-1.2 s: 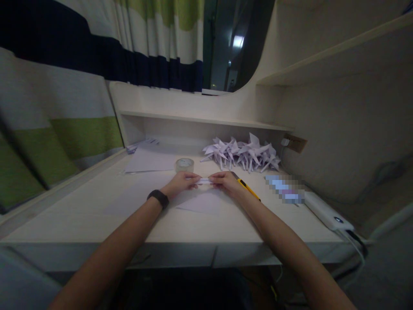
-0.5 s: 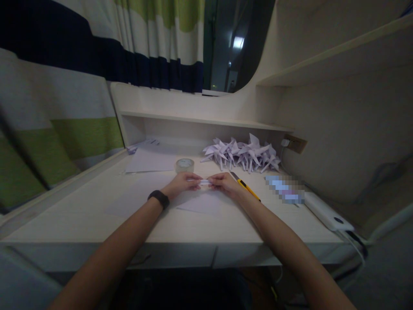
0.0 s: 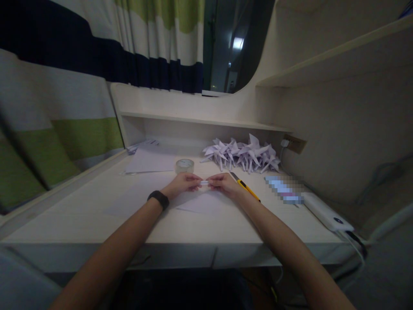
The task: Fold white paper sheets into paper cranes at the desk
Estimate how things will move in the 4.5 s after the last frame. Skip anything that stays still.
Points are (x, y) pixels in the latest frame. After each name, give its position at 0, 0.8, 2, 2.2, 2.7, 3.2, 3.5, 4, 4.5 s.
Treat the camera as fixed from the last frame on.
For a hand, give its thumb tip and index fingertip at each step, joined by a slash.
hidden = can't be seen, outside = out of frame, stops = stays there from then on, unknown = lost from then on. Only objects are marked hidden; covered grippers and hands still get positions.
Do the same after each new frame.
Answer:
rolled white paper tube: (204, 183) (203, 183) (203, 183) (203, 182) (204, 182) (205, 182) (205, 183) (188, 157) (177, 153)
left hand: (202, 182)/(203, 183) (203, 183)/(202, 187) (204, 182)/(201, 186) (204, 182)/(203, 184) (202, 184)/(204, 184) (203, 186)/(205, 186) (201, 187)/(205, 186) (187, 161)/(188, 165) (176, 156)/(179, 160)
right hand: (209, 183)/(207, 181) (209, 182)/(207, 183) (206, 183)/(204, 182) (205, 183)/(204, 181) (206, 183)/(205, 181) (207, 183)/(206, 183) (206, 182)/(206, 183) (219, 167)/(219, 172) (190, 174)/(185, 167)

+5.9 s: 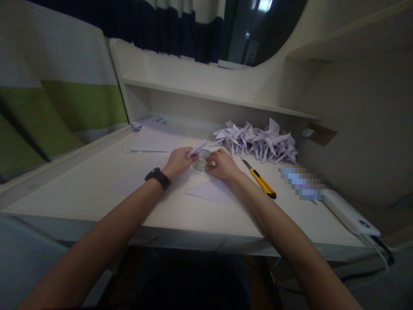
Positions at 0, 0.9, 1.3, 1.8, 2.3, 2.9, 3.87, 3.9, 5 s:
rolled white paper tube: (197, 150) (204, 152) (204, 149) (204, 150) (205, 152) (202, 151) (187, 137) (187, 137) (199, 149)
yellow utility knife: (259, 179) (259, 179) (257, 173) (239, 169) (232, 164) (240, 159) (253, 171) (253, 172) (261, 177)
left hand: (197, 156)/(196, 157) (200, 156)/(196, 159) (197, 156)/(196, 157) (197, 156)/(196, 157) (198, 157)/(197, 158) (196, 157)/(194, 159) (199, 149)/(198, 147) (199, 149)/(198, 147) (208, 163)/(208, 160)
right hand: (209, 167)/(208, 165) (250, 177)/(260, 178) (253, 174)/(257, 171) (240, 173)/(227, 165) (229, 169)/(220, 162) (240, 162)/(234, 152) (251, 173)/(248, 167) (248, 172)/(246, 166) (206, 160)/(209, 162)

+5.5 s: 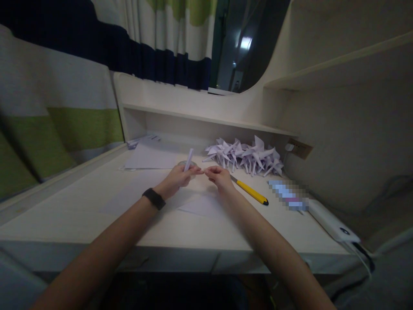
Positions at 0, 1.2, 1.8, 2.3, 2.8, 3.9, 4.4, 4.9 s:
rolled white paper tube: (188, 161) (203, 174) (202, 177) (201, 177) (201, 178) (199, 184) (200, 188) (199, 188)
left hand: (201, 169)/(200, 173) (203, 177)/(203, 181) (201, 179)/(202, 179) (200, 178)/(200, 178) (200, 178)/(199, 181) (199, 184)/(196, 188) (202, 189)/(196, 195) (202, 190)/(196, 196)
right hand: (204, 171)/(206, 172) (210, 168)/(217, 159) (205, 174)/(210, 164) (203, 175)/(208, 164) (204, 174)/(208, 164) (202, 181)/(203, 183) (203, 188)/(201, 189) (201, 192)/(201, 191)

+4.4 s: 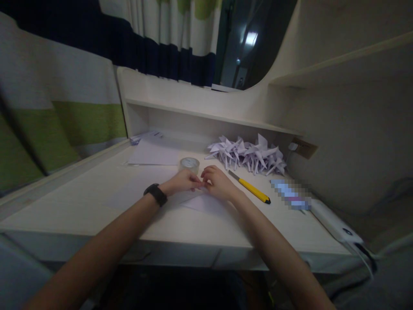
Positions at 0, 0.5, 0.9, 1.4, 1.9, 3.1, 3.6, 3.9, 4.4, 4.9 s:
rolled white paper tube: (202, 184) (201, 185) (201, 185) (202, 183) (202, 182) (200, 178) (202, 180) (202, 179) (202, 179) (203, 172)
left hand: (204, 186)/(198, 191) (204, 187)/(199, 192) (202, 187)/(200, 191) (203, 184)/(201, 188) (203, 183)/(203, 185) (200, 176)/(198, 181) (202, 179)/(200, 183) (198, 179)/(197, 180) (199, 179)/(199, 180) (198, 174)/(199, 179)
right hand: (205, 185)/(204, 186) (203, 189)/(204, 188) (203, 188)/(203, 186) (203, 186)/(201, 178) (204, 185)/(205, 184) (204, 180)/(201, 178) (206, 179)/(203, 179) (208, 180)/(205, 179) (208, 179)/(206, 178) (204, 173)/(204, 172)

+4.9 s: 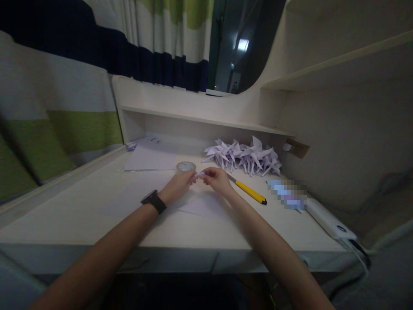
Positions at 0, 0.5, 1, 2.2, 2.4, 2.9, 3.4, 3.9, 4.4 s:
rolled white paper tube: (199, 176) (199, 177) (199, 177) (196, 184) stops
left hand: (195, 178)/(195, 182) (197, 178)/(196, 183) (198, 177)/(196, 184) (189, 186)/(195, 186) (190, 187)/(195, 187) (191, 187)/(194, 189) (189, 184)/(192, 186) (193, 187)/(197, 189) (195, 185)/(198, 187)
right hand: (200, 176)/(200, 176) (199, 176)/(201, 177) (200, 177)/(200, 177) (205, 186)/(201, 188) (204, 187)/(201, 189) (204, 187)/(202, 190) (207, 184)/(204, 181) (202, 188)/(203, 191) (206, 187)/(205, 190)

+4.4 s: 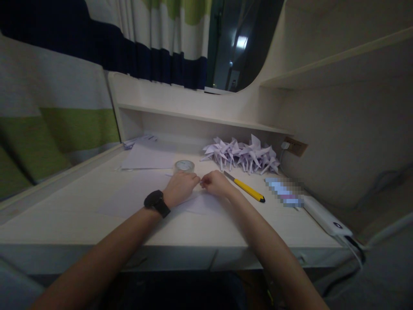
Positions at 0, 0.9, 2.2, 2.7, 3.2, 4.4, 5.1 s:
yellow utility knife: (245, 187) (245, 187) (245, 187) (245, 187) (245, 187) (237, 184) (234, 182)
left hand: (193, 183)/(196, 185) (188, 181)/(192, 182) (189, 179)/(189, 178) (188, 180)/(189, 178) (195, 178)/(196, 179) (199, 183)/(202, 184) (199, 183)/(202, 184)
right hand: (204, 185)/(204, 188) (203, 182)/(201, 179) unknown

